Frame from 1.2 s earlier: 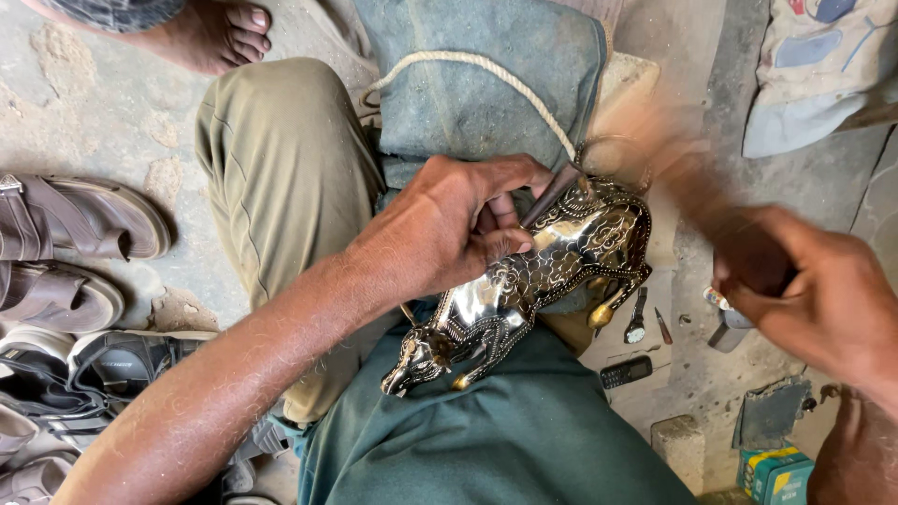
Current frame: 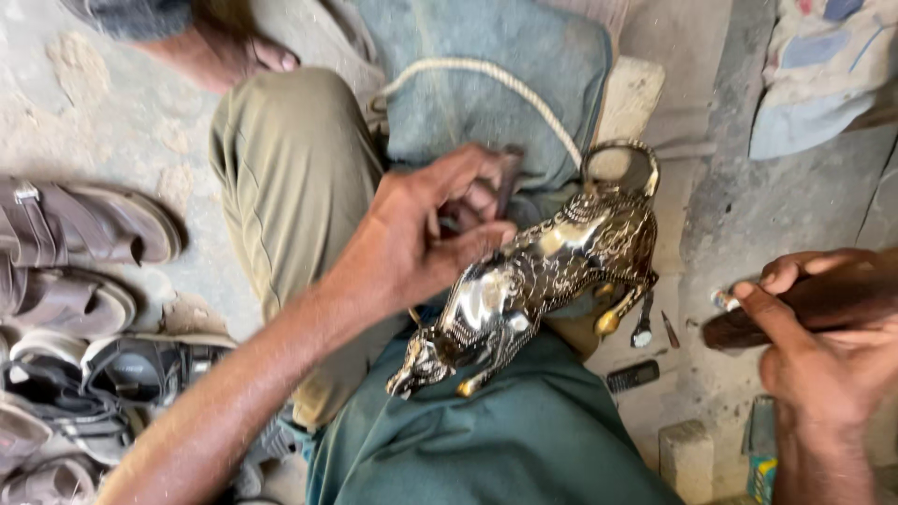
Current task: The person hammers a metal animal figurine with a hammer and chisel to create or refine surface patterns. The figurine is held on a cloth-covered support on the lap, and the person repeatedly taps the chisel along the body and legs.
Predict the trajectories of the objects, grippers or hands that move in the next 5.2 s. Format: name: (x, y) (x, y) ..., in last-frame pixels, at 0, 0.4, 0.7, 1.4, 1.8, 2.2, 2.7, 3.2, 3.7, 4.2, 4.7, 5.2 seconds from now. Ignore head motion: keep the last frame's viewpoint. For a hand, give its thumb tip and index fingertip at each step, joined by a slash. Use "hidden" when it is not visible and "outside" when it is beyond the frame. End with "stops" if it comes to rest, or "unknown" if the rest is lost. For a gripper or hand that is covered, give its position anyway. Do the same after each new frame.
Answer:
small steel chisel: (507, 182) (496, 194) (492, 194) (481, 193) (482, 198) (502, 197) (555, 217) (570, 248) (550, 243) (511, 194) (527, 204) (473, 175)
wooden mallet stick: (814, 306) (714, 87) (707, 36) (862, 136) (652, 64) (695, 55) (838, 210) (846, 250) (811, 327) (816, 289) (680, 190) (675, 250)
left hand: (515, 232)/(507, 207) (506, 230)/(499, 178) (506, 234)/(497, 184) (499, 231)/(483, 197) (501, 238)/(477, 213) (513, 243)/(510, 189) (544, 254)/(563, 196) (543, 279)/(593, 236) (536, 259)/(570, 237) (511, 242)/(516, 182) (519, 245)/(531, 187) (449, 196)/(478, 166)
right hand: (751, 285)/(799, 265) (757, 182)/(770, 124) (698, 101)/(693, 34) (740, 154)/(705, 83) (706, 158)/(688, 76) (718, 166)/(704, 104) (743, 248)/(777, 197) (723, 301)/(751, 280) (712, 314)/(734, 316) (772, 282)/(811, 236) (748, 237)/(740, 177) (637, 277)/(665, 235)

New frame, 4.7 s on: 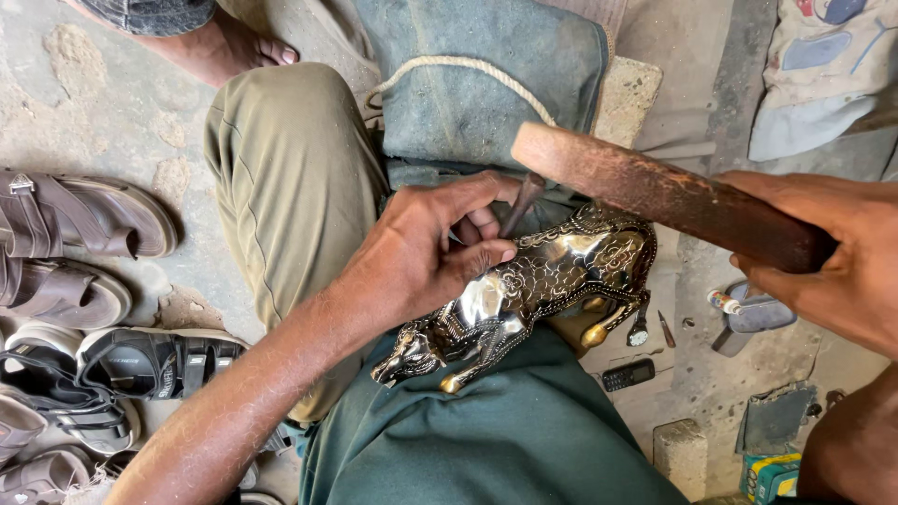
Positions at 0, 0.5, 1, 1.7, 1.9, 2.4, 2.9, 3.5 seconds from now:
engraved metal bull figurine: (532, 281) (532, 281) (532, 281) (521, 270) (525, 272) (510, 132) (524, 149) (516, 161)
small steel chisel: (519, 208) (465, 178) hidden hidden hidden hidden hidden hidden
wooden mallet stick: (673, 196) (669, 254) (604, 358) stops
blue cloth-covered support: (485, 98) (485, 98) (472, 104) (538, 84) stops
white rope loop: (494, 72) (494, 72) (474, 62) outside outside outside outside outside
left hand: (510, 248)/(524, 191) (441, 199)/(470, 169) (525, 190)/(573, 131) (553, 239)/(558, 160) (446, 350)/(431, 274) (489, 280)/(419, 221) (507, 292)/(441, 193) outside
right hand: (739, 245)/(733, 185) (630, 281)/(659, 239) (639, 248)/(657, 177) (583, 287)/(631, 213) (581, 287)/(629, 210) (588, 121)/(622, 17) (609, 162)/(638, 115) outside

